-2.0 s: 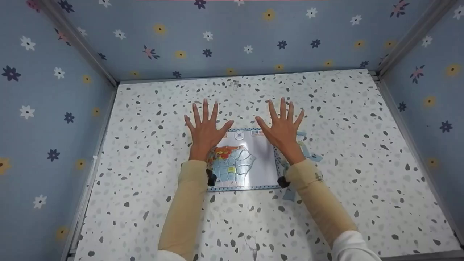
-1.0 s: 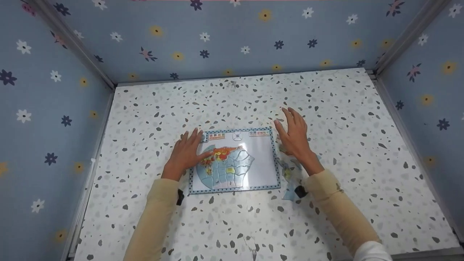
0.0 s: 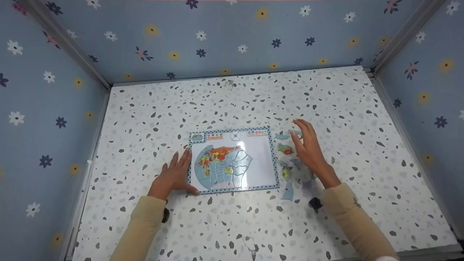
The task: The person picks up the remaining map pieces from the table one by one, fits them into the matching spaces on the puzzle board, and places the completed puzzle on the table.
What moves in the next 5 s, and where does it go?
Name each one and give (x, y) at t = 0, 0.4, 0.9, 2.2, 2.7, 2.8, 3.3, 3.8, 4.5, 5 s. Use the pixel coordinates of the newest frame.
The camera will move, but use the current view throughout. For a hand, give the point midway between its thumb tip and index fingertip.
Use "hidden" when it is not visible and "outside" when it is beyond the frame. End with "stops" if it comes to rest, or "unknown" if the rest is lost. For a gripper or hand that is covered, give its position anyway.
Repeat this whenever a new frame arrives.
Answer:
elongated light blue puzzle piece with dark marking: (312, 157) (312, 157) (312, 157) (312, 157) (312, 157) (312, 157) (312, 157) (312, 157) (306, 151) (294, 150)
right hand: (287, 123) (298, 127) (311, 129) (312, 153) (310, 156) (309, 156) (307, 157) (307, 156) (303, 148) (291, 148)

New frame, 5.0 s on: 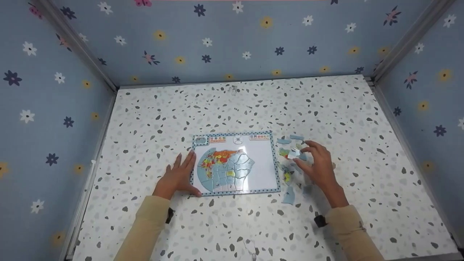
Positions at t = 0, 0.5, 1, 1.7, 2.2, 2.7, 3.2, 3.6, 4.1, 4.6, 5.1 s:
elongated light blue puzzle piece with dark marking: (296, 154) (285, 155) (273, 161) (259, 171) (254, 177) (251, 181) stops
right hand: (293, 153) (282, 155) (270, 159) (257, 169) (251, 175) (248, 179) stops

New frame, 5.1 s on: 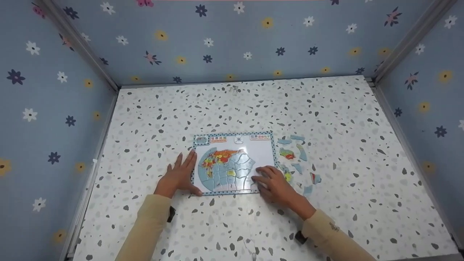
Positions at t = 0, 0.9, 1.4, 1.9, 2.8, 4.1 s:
right hand: (248, 178) (270, 172) (278, 177) (282, 187) (286, 192) (288, 190)

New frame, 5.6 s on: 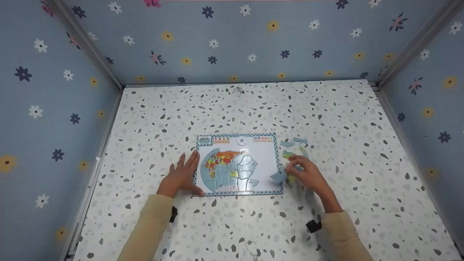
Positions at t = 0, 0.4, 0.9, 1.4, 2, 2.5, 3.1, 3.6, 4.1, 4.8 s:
large flared blue puzzle piece: (279, 176) (272, 174) (266, 173) (261, 173) (258, 173) stops
right hand: (282, 166) (276, 163) (268, 162) (262, 162) (257, 162) (256, 162) (255, 162) (255, 162) (256, 163) (257, 166)

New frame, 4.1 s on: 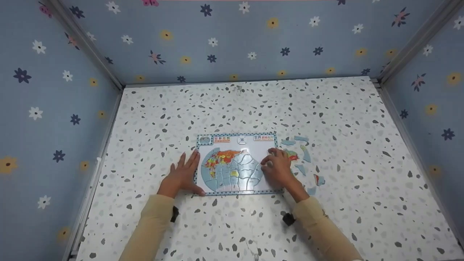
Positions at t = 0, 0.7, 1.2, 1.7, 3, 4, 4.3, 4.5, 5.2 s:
right hand: (257, 162) (258, 165) (257, 165) (258, 166) (273, 161) (291, 165) (297, 168) (298, 171) (304, 185)

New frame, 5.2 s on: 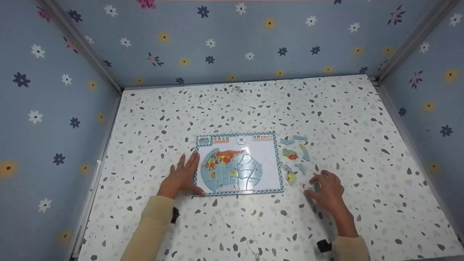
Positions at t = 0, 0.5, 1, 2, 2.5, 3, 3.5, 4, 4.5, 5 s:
small light blue puzzle piece: (311, 189) (311, 191) (311, 191) (312, 192) (306, 192) (299, 179) (289, 173) (279, 174) (268, 179) (263, 183)
right hand: (304, 184) (306, 189) (305, 188) (305, 188) (304, 186) (298, 172) (288, 165) (278, 167) (266, 172) (260, 176)

